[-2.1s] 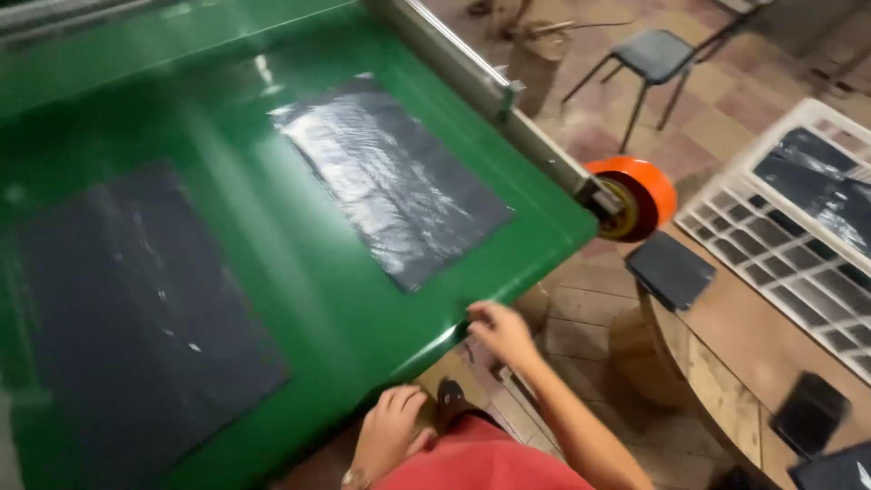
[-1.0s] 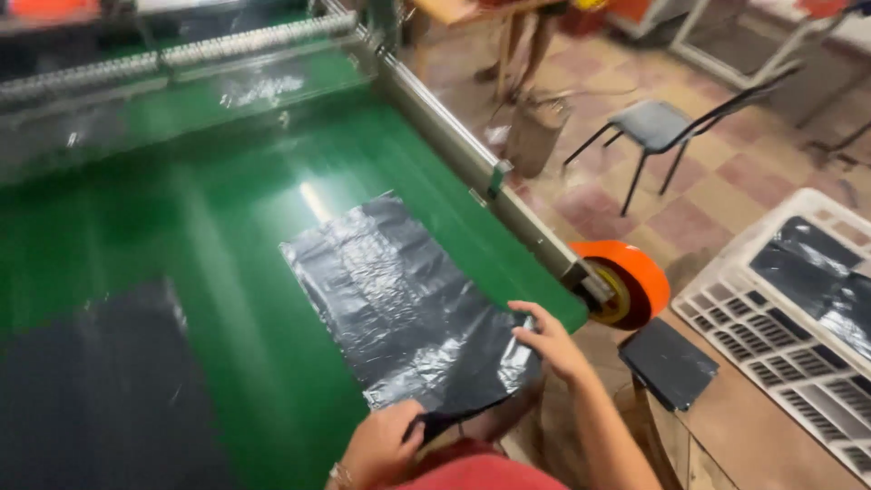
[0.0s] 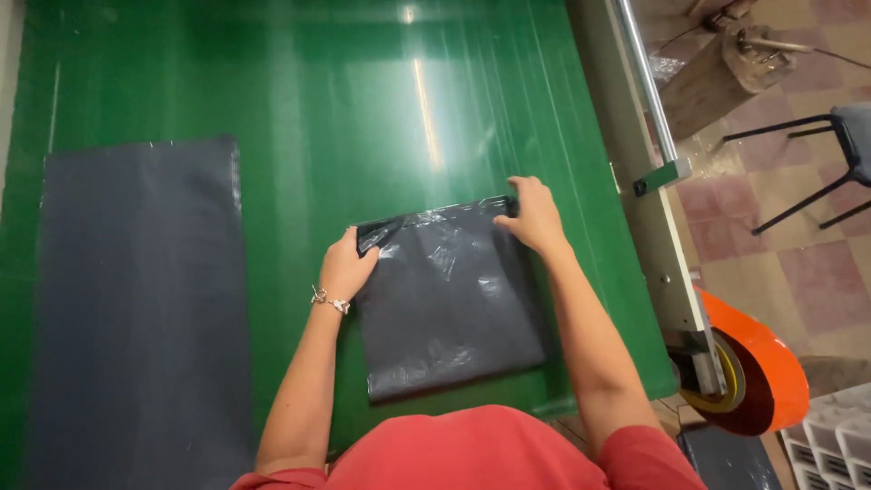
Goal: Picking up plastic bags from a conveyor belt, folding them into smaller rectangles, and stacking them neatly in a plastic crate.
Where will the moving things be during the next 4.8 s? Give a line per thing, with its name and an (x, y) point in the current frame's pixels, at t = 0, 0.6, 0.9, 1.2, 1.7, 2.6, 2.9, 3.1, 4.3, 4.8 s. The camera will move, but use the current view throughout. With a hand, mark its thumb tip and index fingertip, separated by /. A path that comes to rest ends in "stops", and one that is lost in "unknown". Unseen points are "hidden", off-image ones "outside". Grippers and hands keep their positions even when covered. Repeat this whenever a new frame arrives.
black plastic bag: (446, 299) (442, 330) (449, 338) (455, 350) (454, 342) (503, 341) (493, 342) stops
black plastic bag: (143, 320) (143, 320) (143, 320) (143, 320) (143, 320) (143, 320) (143, 320) (143, 320) (140, 224) (95, 227)
left hand: (379, 250)/(365, 239) (341, 289)/(394, 283) (351, 323)/(358, 311) (443, 346)/(434, 306) (409, 409)/(399, 366) (471, 321)/(453, 319) (393, 467)/(376, 394) outside/(239, 446) (80, 160)/(75, 153) outside/(93, 209)
right hand: (494, 226)/(511, 186) (518, 316)/(516, 319) (533, 366)/(527, 361) (445, 350)/(443, 315) (511, 325)/(527, 286) (531, 373)/(529, 367) (437, 419)/(431, 400) (298, 482)/(250, 468) (215, 155)/(230, 120) (180, 171)/(179, 159)

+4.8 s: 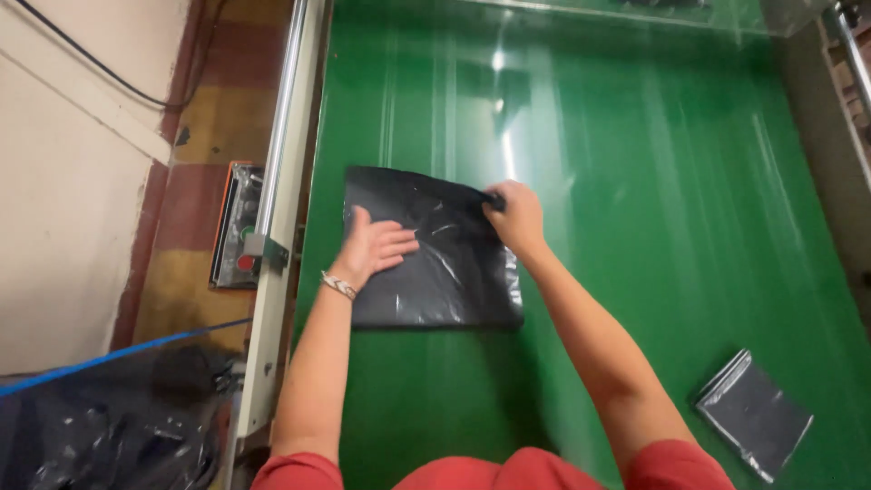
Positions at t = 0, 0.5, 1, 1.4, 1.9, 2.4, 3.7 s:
black plastic bag: (433, 249) (423, 282) (428, 287) (442, 345) (446, 310) (666, 385) (753, 418)
left hand: (356, 207)/(400, 227) (352, 262)/(329, 243) (366, 329)/(363, 333) (437, 319)/(436, 349) (437, 303)/(421, 287) (663, 379)/(644, 362) (771, 400)/(764, 385)
right hand: (485, 205)/(486, 193) (498, 313)/(486, 309) (443, 349)/(425, 319) (458, 406)/(435, 393) (465, 331)/(461, 332) (730, 424)/(753, 409) (796, 427)/outside

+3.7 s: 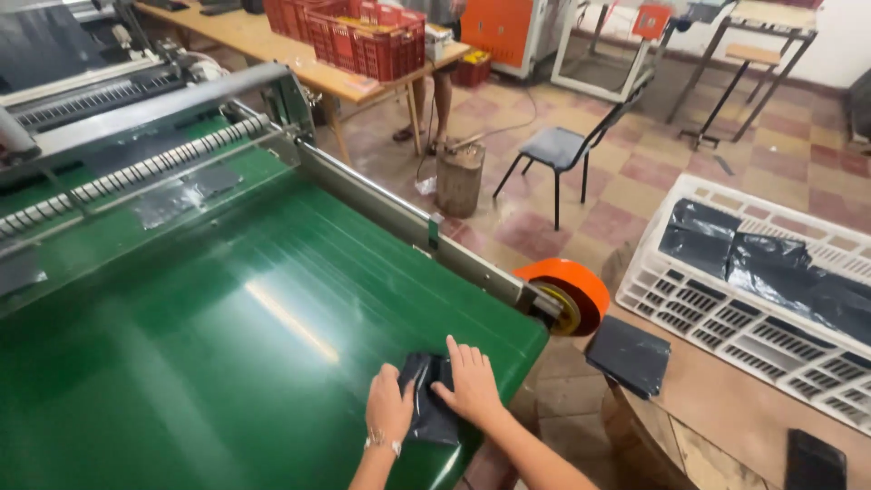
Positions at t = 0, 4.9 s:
black plastic bag: (430, 397) (724, 383)
right hand: (432, 384)/(451, 337) (683, 401)/(693, 391)

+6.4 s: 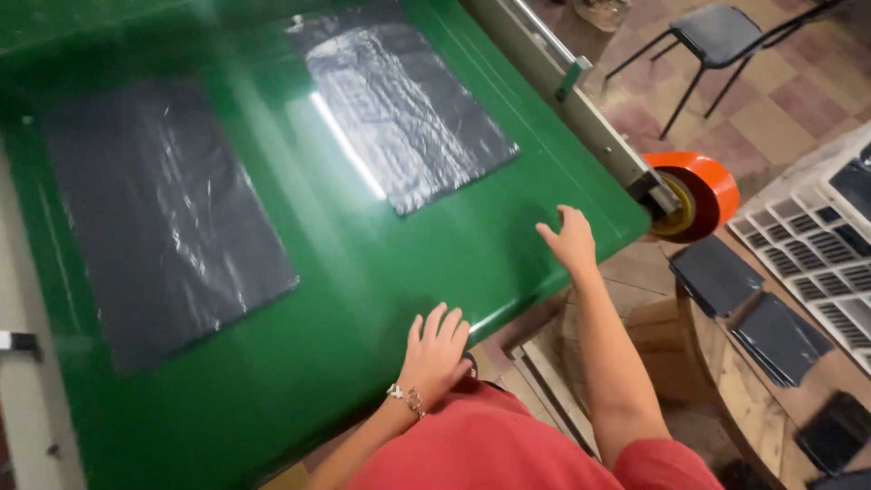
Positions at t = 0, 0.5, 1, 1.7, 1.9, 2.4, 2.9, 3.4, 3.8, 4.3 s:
black plastic bag: (401, 106) (461, 188) (486, 209) (435, 196) (442, 198) (443, 186) (452, 210) (456, 211) (456, 204) (482, 210)
left hand: (468, 362)/(464, 328) (497, 329)/(495, 291) (499, 321)/(498, 315) (372, 146)/(363, 146) (372, 150)/(363, 146) (382, 155)/(413, 165) (377, 219)/(370, 214) (466, 214)/(438, 188) (432, 250)/(423, 241) (439, 190)/(456, 225)
right hand: (539, 225)/(560, 208) (567, 242)/(594, 238) (617, 235)/(602, 241) (473, 127)/(479, 121) (466, 124)/(469, 98) (471, 124)/(470, 112) (522, 202)/(514, 199) (447, 215)/(445, 176) (470, 211)/(466, 176) (498, 251)/(493, 256)

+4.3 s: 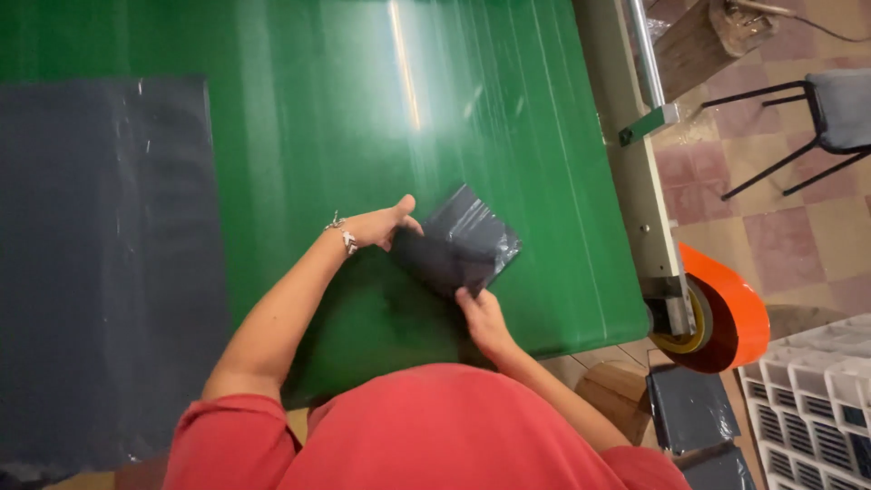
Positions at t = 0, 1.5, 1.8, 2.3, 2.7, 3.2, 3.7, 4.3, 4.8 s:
black plastic bag: (102, 272) (117, 272) (107, 232) (179, 179) (186, 187) (149, 217) (143, 216) (145, 218) (144, 269)
left hand: (418, 206)/(424, 249) (27, 480)/(26, 450) outside outside (22, 112)/outside outside/(9, 162) (18, 213)/outside (32, 289)/outside (81, 337)/(76, 336)
right hand: (461, 294)/(453, 297) (188, 443)/(140, 445) (182, 348)/(189, 343) (184, 103)/(198, 98) (193, 110)/(211, 76) (138, 162)/(122, 153) (113, 249)/(122, 222) (142, 215)/(163, 158) (90, 341)/(69, 323)

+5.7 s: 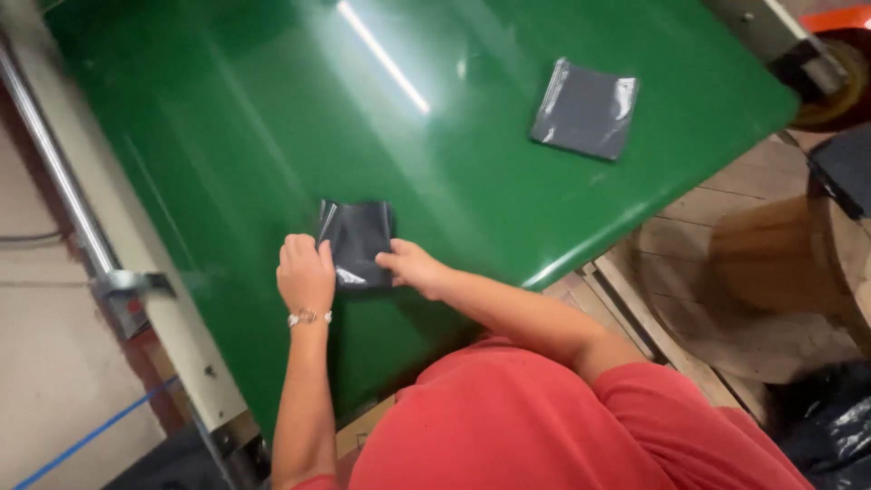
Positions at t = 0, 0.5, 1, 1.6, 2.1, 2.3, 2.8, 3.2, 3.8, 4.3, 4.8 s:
black plastic bag: (357, 245) (557, 135) (598, 101) (605, 104) (755, 177) (778, 207) outside outside outside stops
left hand: (330, 245)/(314, 249) (518, 127)/(496, 130) (560, 91)/(541, 98) (565, 89)/(550, 80) (720, 155)/(734, 143) (766, 170)/(768, 131) outside outside outside outside outside
right hand: (377, 256)/(375, 253) (577, 145)/(614, 106) (616, 110)/(645, 74) (621, 110)/(666, 64) (746, 167)/(755, 121) (788, 196)/(783, 194) outside outside outside outside outside

